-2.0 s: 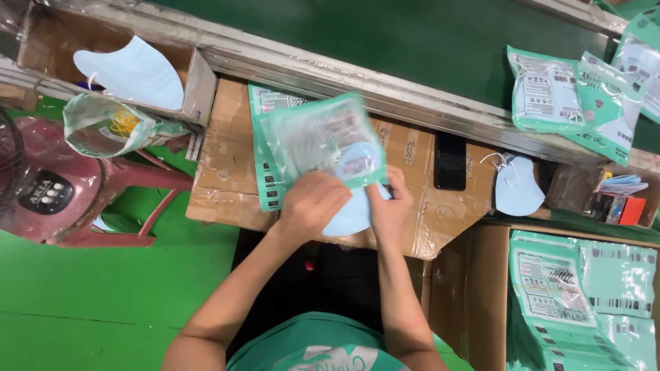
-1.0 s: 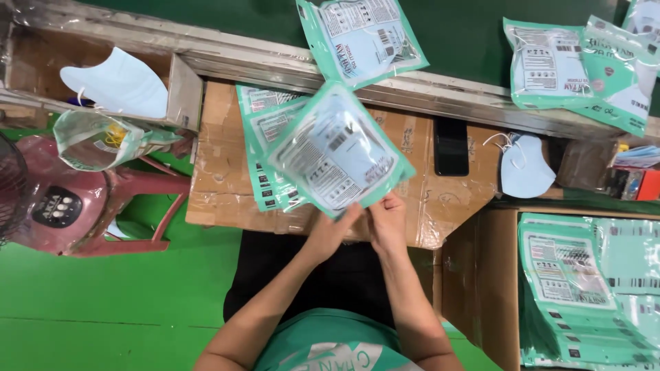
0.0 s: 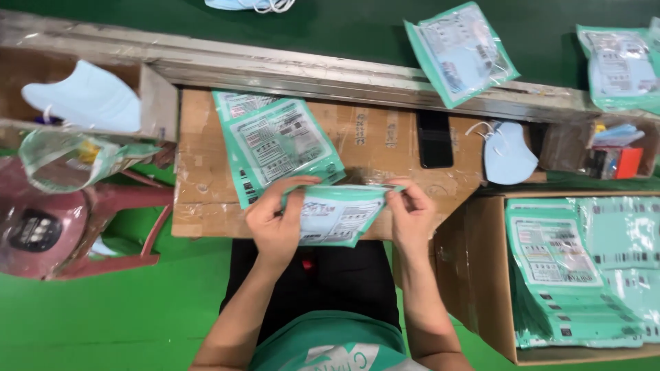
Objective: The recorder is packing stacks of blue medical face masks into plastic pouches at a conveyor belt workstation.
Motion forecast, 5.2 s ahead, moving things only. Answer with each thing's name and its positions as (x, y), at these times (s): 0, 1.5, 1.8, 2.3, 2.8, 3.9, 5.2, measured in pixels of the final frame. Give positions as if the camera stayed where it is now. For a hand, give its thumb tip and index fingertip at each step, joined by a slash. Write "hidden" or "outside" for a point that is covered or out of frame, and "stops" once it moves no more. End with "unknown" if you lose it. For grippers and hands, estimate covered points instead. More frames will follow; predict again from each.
green plastic mask pouch: (340, 213) (370, 238) (389, 242) (316, 210) (424, 12) (395, 23) (395, 23)
stack of blue face masks: (336, 217) (369, 241) (387, 248) (319, 212) (413, 20) (397, 19) (397, 19)
green plastic mask pouch: (285, 146) (285, 146) (285, 146) (285, 146) (285, 146) (272, 146) (256, 144)
pile of empty green pouches: (258, 153) (258, 153) (258, 153) (258, 153) (258, 153) (262, 153) (183, 154)
left hand: (299, 187)/(308, 182) (314, 227)/(318, 219) (341, 231)/(346, 224) (277, 200)/(279, 195) (256, 190)/(242, 167) (240, 166)/(216, 149) (248, 24)/(252, 0)
right hand: (390, 190)/(390, 184) (365, 232)/(369, 225) (363, 236)/(368, 228) (378, 213)/(381, 201) (398, 94)/(409, 61) (313, 154)/(318, 130) (347, 166)/(353, 141)

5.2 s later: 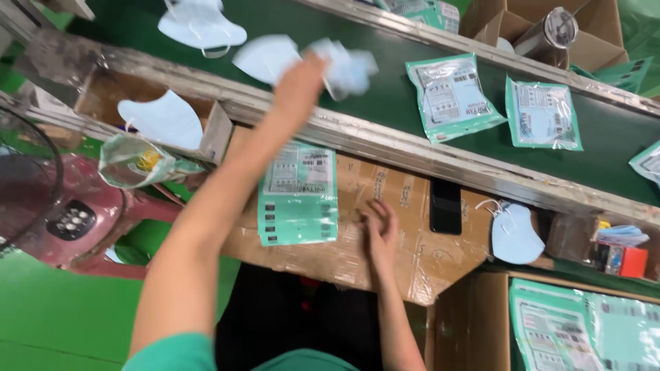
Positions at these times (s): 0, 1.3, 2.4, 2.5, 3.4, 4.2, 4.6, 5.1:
green plastic mask pouch: (299, 180) (299, 180) (291, 177) (291, 183) (350, 183) (356, 242) (353, 262) (350, 266)
stack of blue face masks: (335, 67) (390, 254) (322, 222) (323, 226) (350, 221) (351, 247) (352, 261) (350, 266)
left hand: (318, 85)/(327, 69) (382, 268)/(380, 221) (298, 204)/(302, 197) (297, 212)/(303, 203) (335, 229)/(332, 214) (350, 241)/(353, 226) (323, 229)/(324, 224) (339, 239)/(339, 235)
right hand: (370, 218)/(381, 197) (372, 263)/(419, 227) (334, 212)/(340, 200) (337, 215)/(343, 201) (368, 218)/(383, 208) (369, 249)/(376, 240) (406, 238)/(408, 235) (384, 244)/(384, 243)

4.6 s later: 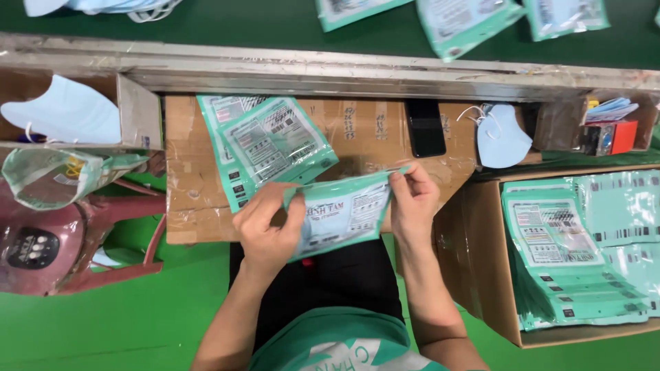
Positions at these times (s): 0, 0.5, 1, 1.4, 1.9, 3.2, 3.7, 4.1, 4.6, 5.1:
green plastic mask pouch: (343, 213) (340, 218) (405, 22) (457, 58) stops
stack of blue face masks: (338, 218) (337, 224) (404, 16) (422, 26) stops
green plastic mask pouch: (276, 144) (276, 144) (276, 144) (276, 144) (276, 144) (303, 155) (309, 168) (324, 170) (331, 173) (333, 165)
stack of blue face masks: (103, 6) (103, 6) (103, 6) outside (381, 203) (406, 194) (406, 180) (410, 180) (419, 182) (413, 183)
left hand: (298, 193)/(297, 188) (318, 199)/(317, 195) (260, 58)/outside (227, 3)/outside (377, 235)/(386, 205) (354, 201)/(351, 162) (330, 217)/(338, 193) (334, 219)/(341, 197) (339, 210)/(340, 205) (344, 199)/(344, 199)
right hand: (392, 174)/(394, 170) (370, 187)/(370, 185) (385, 86)/(409, 60) (336, 164)/(338, 134) (377, 219)/(412, 166) (393, 203)/(423, 168) (394, 198)/(421, 163) (402, 192)/(413, 175) (421, 193)/(428, 180) (418, 198)/(424, 185)

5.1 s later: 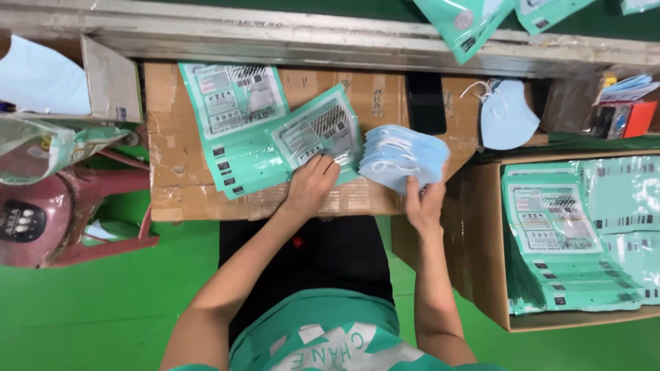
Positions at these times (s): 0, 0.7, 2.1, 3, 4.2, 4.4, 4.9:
green plastic mask pouch: (318, 137) (326, 122) (355, 123) (343, 192) (345, 203) (343, 209) (287, 195)
stack of blue face masks: (404, 159) (363, 192) (350, 121) (340, 197) (345, 207) (340, 215) (285, 201)
left hand: (333, 175)/(332, 174) (340, 174)/(342, 164) (374, 219)/(378, 219) (300, 173)/(300, 160) (336, 194)/(334, 186) (323, 190)/(323, 188) (236, 170)/(240, 179)
right hand: (412, 175)/(420, 160) (372, 181)/(374, 171) (374, 162)/(373, 159) (389, 155)/(389, 157) (360, 196)/(363, 189) (353, 198)/(359, 189) (360, 184)/(362, 176)

